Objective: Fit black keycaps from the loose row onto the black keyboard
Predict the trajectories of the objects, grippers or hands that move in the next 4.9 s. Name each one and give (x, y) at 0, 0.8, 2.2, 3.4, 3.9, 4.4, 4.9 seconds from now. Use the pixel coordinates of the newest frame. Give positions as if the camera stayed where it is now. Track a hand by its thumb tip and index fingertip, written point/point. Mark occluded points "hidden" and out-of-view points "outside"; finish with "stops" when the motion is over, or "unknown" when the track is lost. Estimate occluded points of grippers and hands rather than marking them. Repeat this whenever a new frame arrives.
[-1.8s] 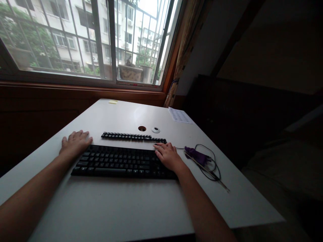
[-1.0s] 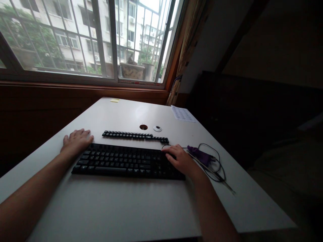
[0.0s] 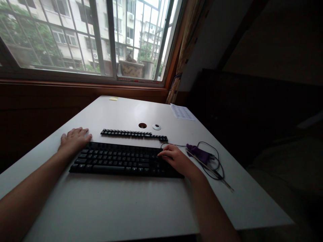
right hand: (162, 156)/(157, 157) (164, 158)/(163, 157) (163, 157)/(161, 157) (161, 155)/(161, 150) (165, 154)/(161, 148) stops

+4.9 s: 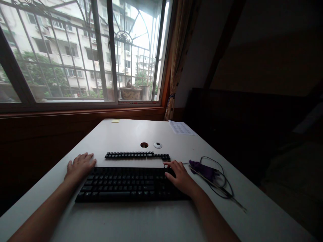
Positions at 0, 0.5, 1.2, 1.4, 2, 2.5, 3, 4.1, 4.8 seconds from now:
right hand: (167, 174)/(163, 165) (167, 174)/(162, 165) (168, 173)/(164, 163) (167, 173)/(164, 163) (169, 164)/(164, 157) (167, 166)/(162, 158) (167, 167)/(161, 164) (162, 168)/(159, 164) (162, 169)/(159, 166)

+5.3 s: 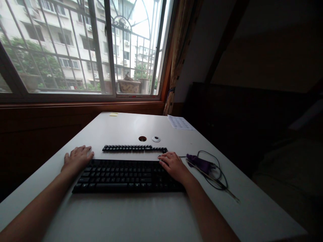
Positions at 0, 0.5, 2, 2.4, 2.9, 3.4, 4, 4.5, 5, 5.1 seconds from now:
black keycap: (159, 157) (167, 161) (168, 168) (169, 168) (169, 167) (168, 168) (167, 168) (168, 168) hidden hidden
right hand: (160, 162)/(157, 158) (168, 161)/(165, 161) (169, 171)/(168, 172) (170, 170)/(169, 172) (171, 169)/(170, 168) (170, 170)/(169, 169) (170, 171)/(169, 170) (170, 171)/(168, 169) (169, 170)/(167, 166) (169, 167)/(167, 164)

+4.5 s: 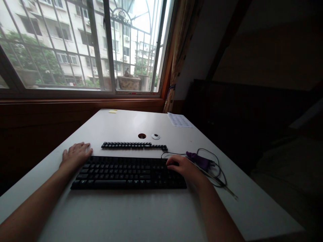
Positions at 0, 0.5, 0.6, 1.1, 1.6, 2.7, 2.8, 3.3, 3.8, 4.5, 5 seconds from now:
right hand: (169, 168)/(167, 166) (168, 167)/(166, 164) (168, 164)/(166, 161) (166, 165)/(165, 159) stops

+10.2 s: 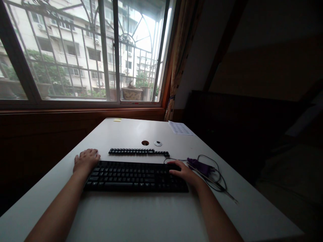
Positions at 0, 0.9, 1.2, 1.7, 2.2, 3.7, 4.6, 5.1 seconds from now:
right hand: (170, 171)/(168, 164) (170, 170)/(168, 164) (171, 167)/(168, 163) (172, 157)/(167, 153) (168, 160)/(163, 154) (169, 161)/(162, 155) (170, 162)/(163, 159) (170, 162)/(162, 161)

